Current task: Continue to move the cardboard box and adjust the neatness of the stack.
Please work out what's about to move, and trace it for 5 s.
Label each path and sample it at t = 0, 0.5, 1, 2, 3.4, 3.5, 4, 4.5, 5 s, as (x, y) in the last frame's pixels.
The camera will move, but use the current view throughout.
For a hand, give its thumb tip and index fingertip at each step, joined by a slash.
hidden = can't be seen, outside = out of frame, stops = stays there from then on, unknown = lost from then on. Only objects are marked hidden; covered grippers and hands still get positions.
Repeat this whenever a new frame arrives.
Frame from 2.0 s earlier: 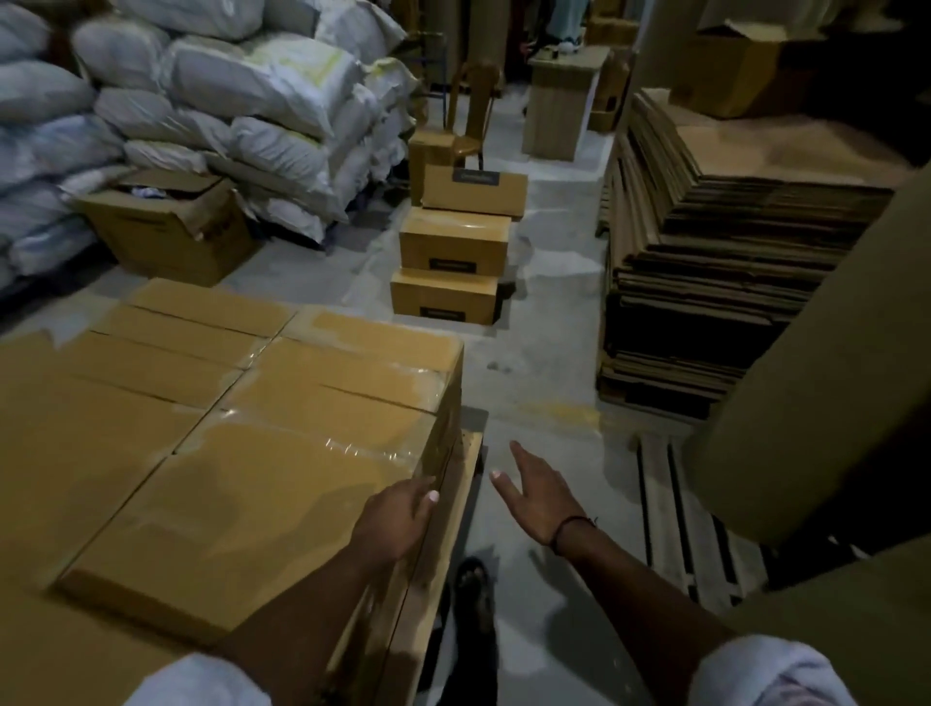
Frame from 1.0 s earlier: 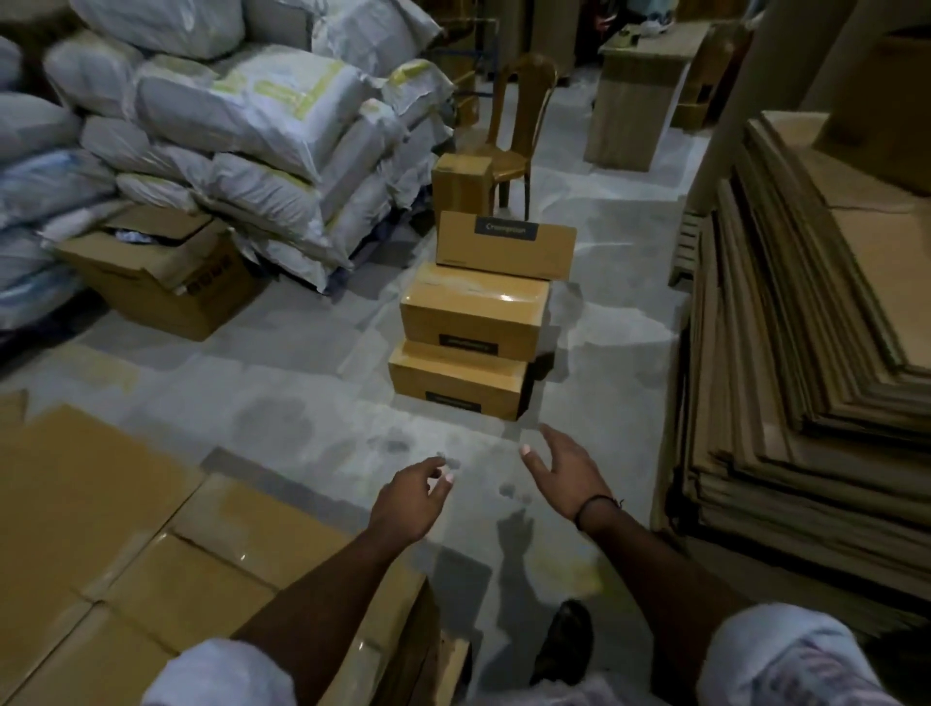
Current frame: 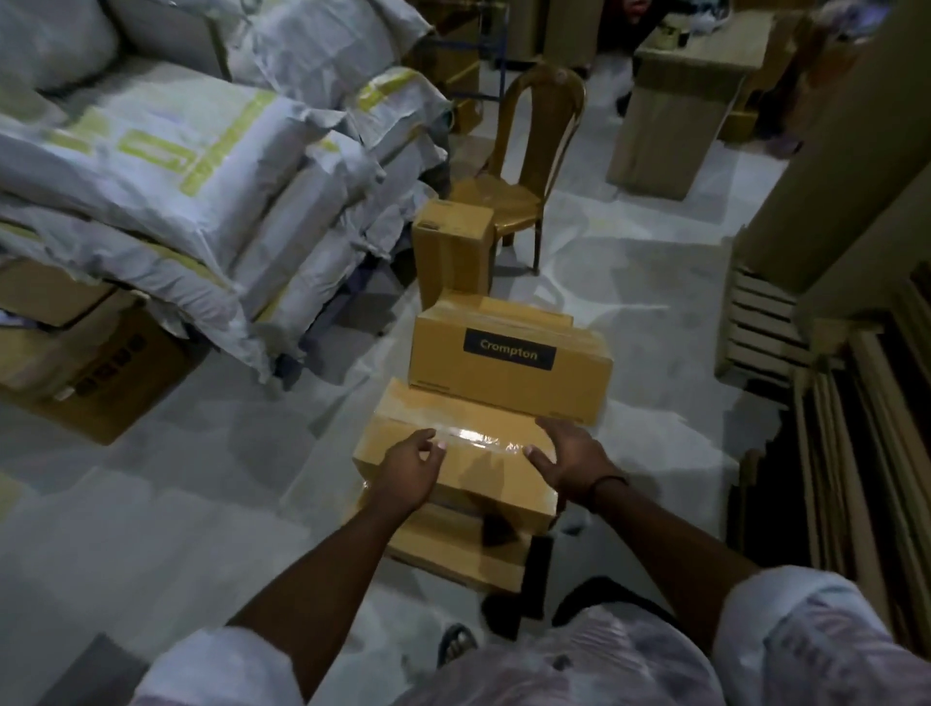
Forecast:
Crompton cardboard box with wide tape: (509, 364) (509, 364) (508, 360) (495, 362) outside outside outside hidden hidden
left hand: (444, 442)/(436, 434) (481, 357)/(468, 362) (531, 316)/(509, 314) (511, 330)/(463, 339) unknown
right hand: (527, 446)/(540, 418) (533, 321)/(538, 316) (528, 309)/(532, 305) (510, 314)/(494, 286) outside unknown

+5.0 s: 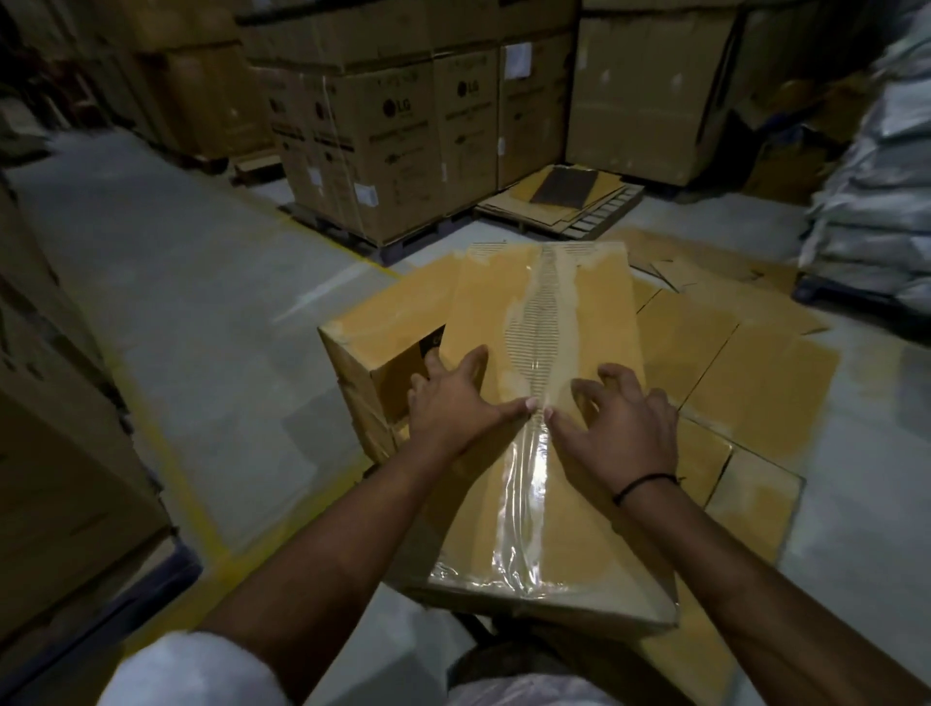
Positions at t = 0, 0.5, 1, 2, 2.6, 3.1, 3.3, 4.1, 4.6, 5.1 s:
Crompton cardboard box with wide tape: (535, 429) (478, 381) (478, 358) (465, 356) (458, 347) (461, 356) (455, 351) (457, 348) (463, 348) (464, 348)
left hand: (536, 400)/(480, 344) (473, 357)/(446, 315) (470, 331)/(461, 306) (411, 363)/(439, 335) (375, 385)/(412, 345) (361, 405)/(400, 356) (361, 396)/(397, 357) (368, 375)/(394, 355) (366, 375)/(395, 353) (377, 378)/(401, 356)
right hand: (550, 411)/(575, 388) (484, 369)/(513, 357) (481, 349)/(507, 345) (465, 373)/(491, 365) (423, 392)/(462, 385) (414, 441)/(437, 405) (428, 443)/(435, 405) (469, 439)/(483, 470) (453, 426)/(467, 443) (463, 442)/(462, 457)

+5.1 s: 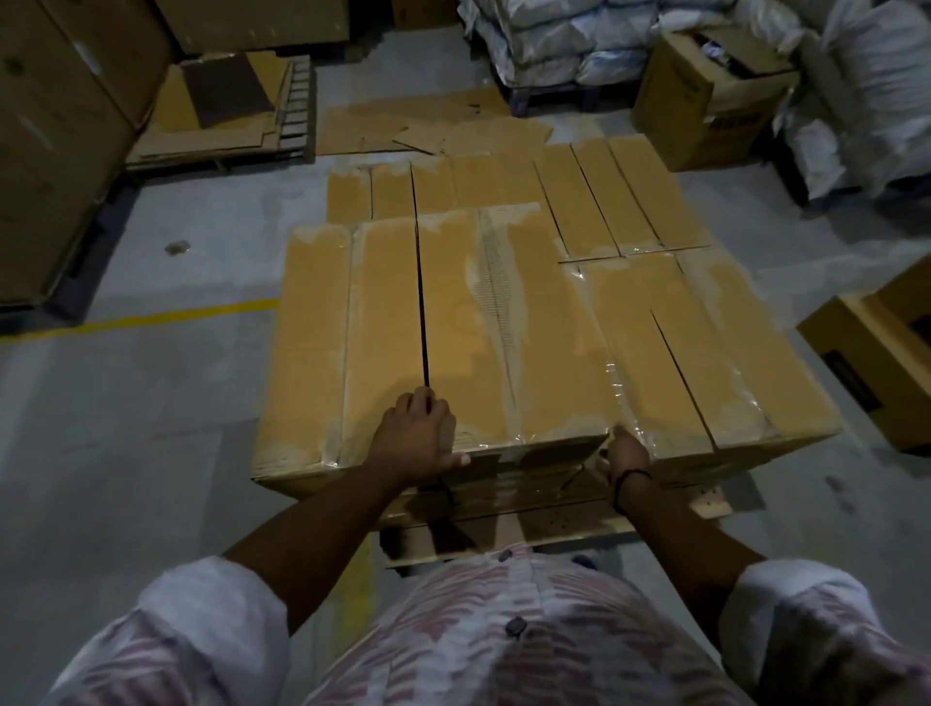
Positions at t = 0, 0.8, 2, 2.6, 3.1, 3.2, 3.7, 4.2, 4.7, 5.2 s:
left hand: (469, 456)/(446, 405) (491, 453)/(491, 393) (483, 373)/(450, 326) (482, 368)/(449, 324) (359, 374)/(324, 349) (328, 385)/(287, 367) (332, 399)/(281, 372) (335, 412)/(278, 376) (326, 398)/(278, 377) (430, 407)/(411, 369)
right hand: (614, 426)/(605, 439) (584, 391)/(594, 396) (547, 360)/(580, 336) (538, 371)/(561, 337) (404, 428)/(418, 370) (392, 455)/(406, 380) (423, 461)/(411, 384) (447, 459)/(408, 387) (423, 468)/(409, 388) (427, 434)/(446, 380)

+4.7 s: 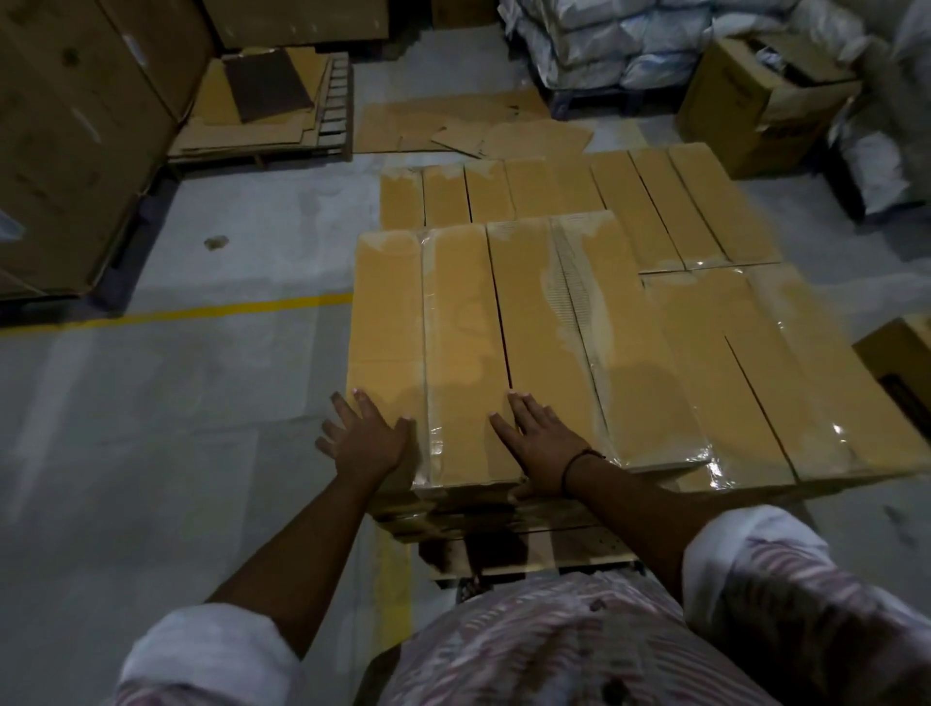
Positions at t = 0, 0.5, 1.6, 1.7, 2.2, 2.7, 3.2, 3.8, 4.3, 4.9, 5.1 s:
Crompton cardboard box with wide tape: (585, 342) (584, 345) (580, 347) (579, 350) (571, 351) (575, 352) (571, 347) (575, 350) (574, 347) (566, 353) (573, 328)
left hand: (408, 415)/(357, 390) (522, 431)/(498, 389) (540, 449)/(522, 400) (535, 451)/(517, 402) (523, 453)/(512, 402) (524, 456)/(515, 400) (526, 458)/(513, 400) (526, 458)/(518, 401) (528, 454)/(518, 399) (569, 441)/(557, 390) (636, 424)/(621, 374)
right hand: (510, 493)/(493, 407) (519, 459)/(534, 401) (614, 447)/(651, 405) (614, 447)/(648, 402) (615, 459)/(638, 415) (626, 444)/(653, 404) (625, 421)/(672, 404) (629, 430)/(683, 398) (624, 427)/(678, 393) (621, 421)/(663, 381) (647, 411)/(690, 372)

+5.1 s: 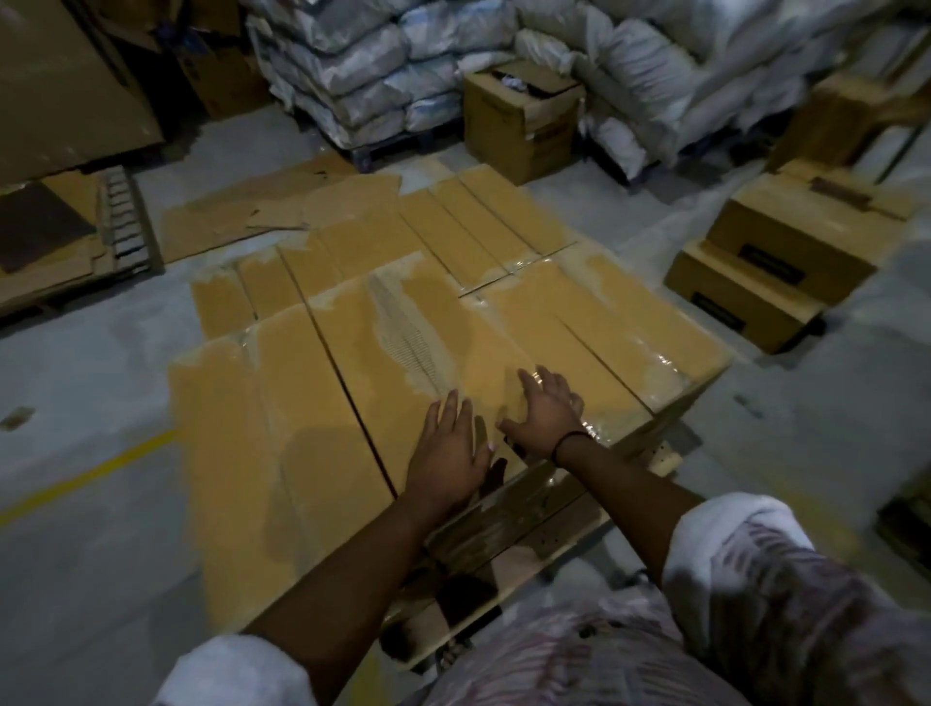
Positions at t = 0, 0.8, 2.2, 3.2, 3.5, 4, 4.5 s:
Crompton cardboard box with clear tape: (807, 237) (807, 237) (807, 237) (807, 237) (796, 234) (801, 245) (859, 201)
left hand: (491, 437)/(465, 397) (877, 354)/(845, 316) (929, 179)/(895, 173) (879, 168)/(848, 173) (841, 199)/(817, 205) (848, 203)/(814, 207) outside/(873, 151)
right hand: (499, 419)/(522, 369) (903, 354)/outside outside (911, 164)/(903, 160) (860, 197)/(842, 186) (854, 206)/(833, 194) (927, 129)/(883, 128)

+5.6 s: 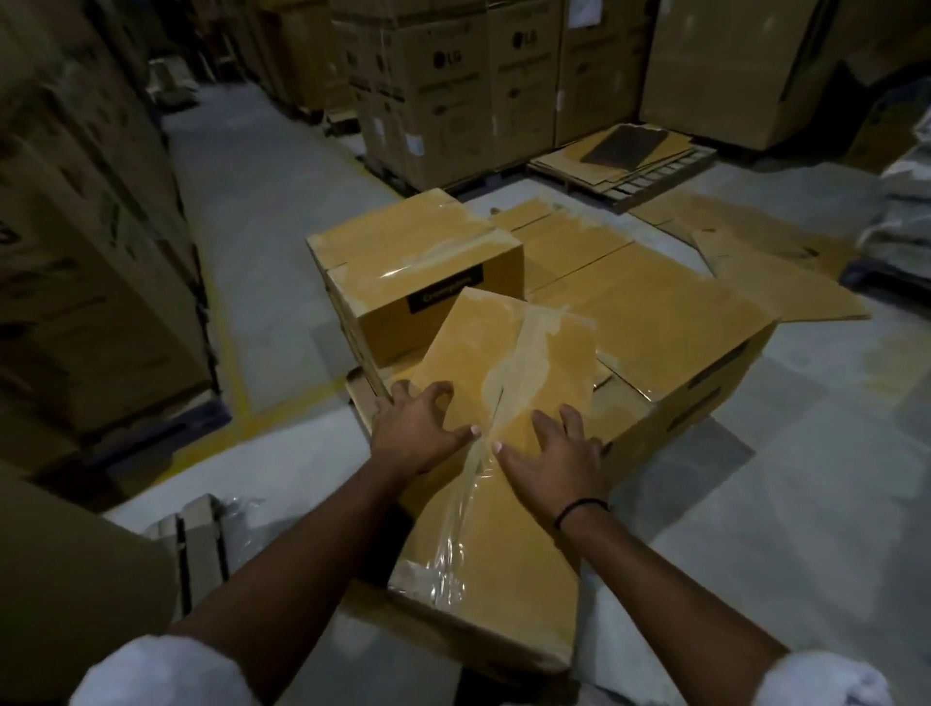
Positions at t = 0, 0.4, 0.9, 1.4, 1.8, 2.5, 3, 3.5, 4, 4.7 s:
Crompton cardboard box with clear tape: (492, 466) (493, 395) (486, 351) (485, 354) (485, 348) (476, 338) (478, 342) (473, 329) stops
left hand: (483, 429)/(447, 383) (473, 345)/(454, 314) (454, 302)/(459, 279) (427, 319)/(449, 297) (399, 338)/(420, 317) (359, 352)/(385, 331) (360, 324)/(383, 322) (364, 310)/(382, 307) (357, 312)/(374, 304) (354, 325)/(377, 307)
right hand: (497, 443)/(533, 414) (492, 354)/(523, 338) (464, 306)/(495, 301) (448, 330)/(484, 322) (421, 348)/(457, 338) (381, 372)/(431, 363) (389, 362)/(439, 369) (389, 352)/(430, 355) (387, 359)/(428, 358) (393, 360)/(431, 354)

